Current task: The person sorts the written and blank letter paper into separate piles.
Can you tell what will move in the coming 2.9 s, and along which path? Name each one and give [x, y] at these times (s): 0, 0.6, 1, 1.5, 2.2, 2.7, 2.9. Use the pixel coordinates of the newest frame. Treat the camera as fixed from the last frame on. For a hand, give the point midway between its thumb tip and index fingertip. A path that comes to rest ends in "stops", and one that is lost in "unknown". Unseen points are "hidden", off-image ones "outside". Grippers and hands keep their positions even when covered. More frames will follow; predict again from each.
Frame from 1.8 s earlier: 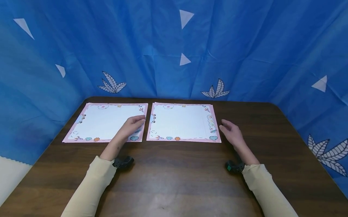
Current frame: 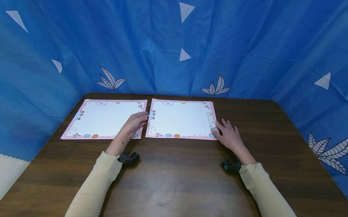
pink-bordered letter paper sheet: [182, 119] [182, 118] [180, 117] [182, 120] [183, 120] [171, 115] [163, 111]
left hand: [146, 114] [148, 117] [147, 117] [148, 118] [147, 120] [132, 116] [125, 114]

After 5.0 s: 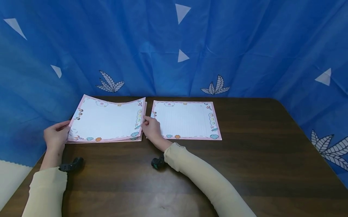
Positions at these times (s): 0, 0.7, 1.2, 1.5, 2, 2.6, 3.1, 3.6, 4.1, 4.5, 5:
right hand: [141, 120] [140, 127] [151, 122] [179, 122] [221, 120] [216, 124] unknown

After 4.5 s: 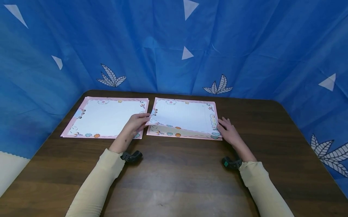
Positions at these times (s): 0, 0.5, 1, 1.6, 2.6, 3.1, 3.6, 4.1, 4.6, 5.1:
pink-bordered letter paper sheet: [184, 116] [185, 117] [189, 120] [204, 120] [254, 122] stops
left hand: [148, 116] [149, 116] [154, 120] [166, 122] [220, 122] [223, 125] [224, 128] [224, 129] [222, 122] [161, 107]
right hand: [219, 122] [227, 124] [227, 125] [242, 125] [297, 127] [299, 126] [301, 128] [300, 128] [299, 125] [261, 109]

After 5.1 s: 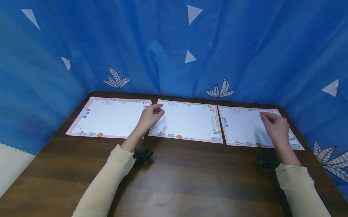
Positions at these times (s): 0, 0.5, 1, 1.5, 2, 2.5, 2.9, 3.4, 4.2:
left hand: [163, 109] [150, 116] [150, 117] [152, 117] [153, 116] [154, 114] [156, 115] [155, 115] [157, 117]
right hand: [263, 113] [218, 123] [217, 126] stops

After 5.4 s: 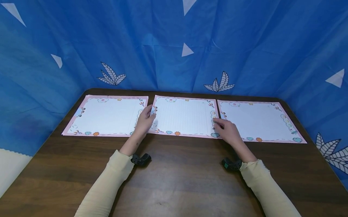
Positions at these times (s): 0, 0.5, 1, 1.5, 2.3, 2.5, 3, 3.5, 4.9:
left hand: [153, 109] [151, 110] [154, 111] [151, 110] [149, 113] [149, 112] [148, 112] stops

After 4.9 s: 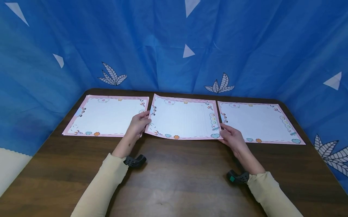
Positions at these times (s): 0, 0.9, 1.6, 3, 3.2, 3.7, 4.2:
pink-bordered letter paper sheet: [184, 119] [192, 117] [223, 113] [259, 121] [258, 122] stops
left hand: [149, 115] [156, 119] [187, 117] [224, 124] [224, 124] [226, 130] [226, 131]
right hand: [222, 127] [232, 122] [268, 122] [308, 128] [308, 130] [308, 133] [307, 134]

